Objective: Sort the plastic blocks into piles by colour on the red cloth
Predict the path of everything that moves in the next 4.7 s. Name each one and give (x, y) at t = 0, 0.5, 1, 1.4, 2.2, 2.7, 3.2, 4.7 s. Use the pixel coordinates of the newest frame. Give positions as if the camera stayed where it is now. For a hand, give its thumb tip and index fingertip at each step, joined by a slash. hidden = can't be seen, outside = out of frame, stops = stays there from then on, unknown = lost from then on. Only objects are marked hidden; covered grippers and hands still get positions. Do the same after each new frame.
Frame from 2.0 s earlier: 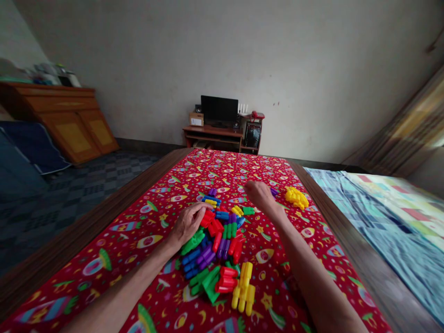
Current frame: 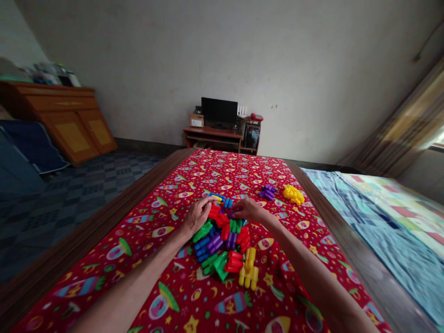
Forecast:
purple plastic block: (232, 211) (232, 202) (280, 191) (272, 193) (274, 193) (274, 193) hidden hidden
purple plastic block: hidden hidden hidden (221, 210) (228, 215) (246, 192) (269, 188) hidden
left hand: (210, 203)/(217, 203) (230, 214)/(229, 217) (219, 211)/(221, 212) (208, 208)/(215, 208) (219, 212)/(223, 213) (211, 248)/(215, 240) (219, 227)/(224, 225) (228, 227)/(238, 225)
right hand: (232, 216)/(231, 216) (234, 202)/(232, 203) (279, 193)/(278, 190) (276, 194)/(273, 196) (230, 223)/(222, 220) (248, 195)/(244, 190) (268, 189)/(265, 187) (279, 186)/(275, 192)

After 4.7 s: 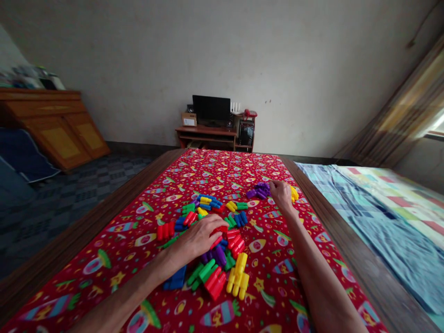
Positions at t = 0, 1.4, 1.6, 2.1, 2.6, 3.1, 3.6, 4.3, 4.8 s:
red plastic block: hidden hidden hidden (241, 221) (282, 207) (288, 213) (294, 218) stops
yellow plastic block: hidden hidden hidden (234, 250) (224, 238) (218, 230) (213, 222) (247, 206) (300, 194)
green plastic block: hidden hidden hidden (228, 232) (223, 225) (214, 219) (204, 212) (205, 212) (213, 223)
left hand: (218, 231)/(228, 228) (211, 228)/(216, 226) (215, 215)/(217, 215) (236, 231)/(236, 220) (227, 224)/(228, 217) (218, 217)/(221, 214) (212, 212)/(212, 207) (208, 206)/(209, 204) (212, 218)/(218, 217)
right hand: (272, 184)/(268, 190) (301, 217)/(297, 217) (297, 220)/(294, 225) (235, 229)/(233, 228) (275, 212)/(287, 224) (286, 206)/(290, 215) (226, 220)/(227, 222) (245, 207)/(247, 210) (304, 195)/(302, 200)

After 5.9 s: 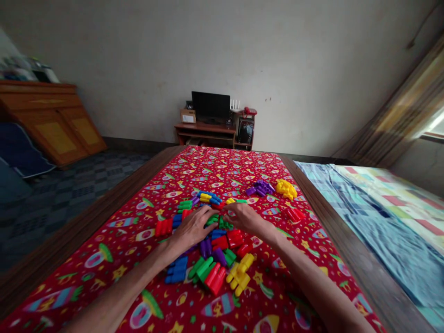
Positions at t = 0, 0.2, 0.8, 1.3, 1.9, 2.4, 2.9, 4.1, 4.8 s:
red plastic block: (222, 208) (234, 209) (265, 212) (291, 214) hidden hidden hidden hidden hidden
blue plastic block: (244, 220) (244, 220) (243, 221) (243, 222) (266, 211) stops
blue plastic block: (216, 200) (216, 200) (216, 200) (216, 200) (216, 201) (248, 205) (257, 211) stops
green plastic block: (241, 202) (241, 202) (241, 202) (241, 202) (241, 202) (242, 202) (238, 209) (251, 196) (280, 249)
yellow plastic block: (231, 201) (231, 201) (231, 201) (231, 201) (231, 201) hidden hidden (228, 204) (234, 211)
left hand: (216, 223)/(220, 215) (216, 222)/(218, 213) (215, 220)/(221, 213) (214, 221)/(220, 213) (213, 203)/(220, 197) (241, 214)/(247, 197) (237, 213)/(239, 207) (230, 200)/(232, 194) (235, 213)/(238, 209)
right hand: (228, 216)/(225, 214) (248, 203)/(247, 206) (264, 208)/(261, 206) (249, 225)/(243, 211) (264, 212)/(256, 201) (253, 203)/(245, 202) (264, 204)/(259, 204) (253, 198)/(250, 201) (278, 230)/(286, 237)

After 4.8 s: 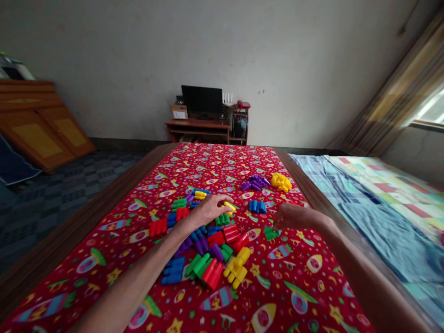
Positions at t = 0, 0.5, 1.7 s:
left hand: (231, 209)/(233, 204) (230, 212)/(235, 204) (222, 221)/(228, 210)
right hand: (273, 223)/(281, 229) (240, 212)/(234, 212) unknown

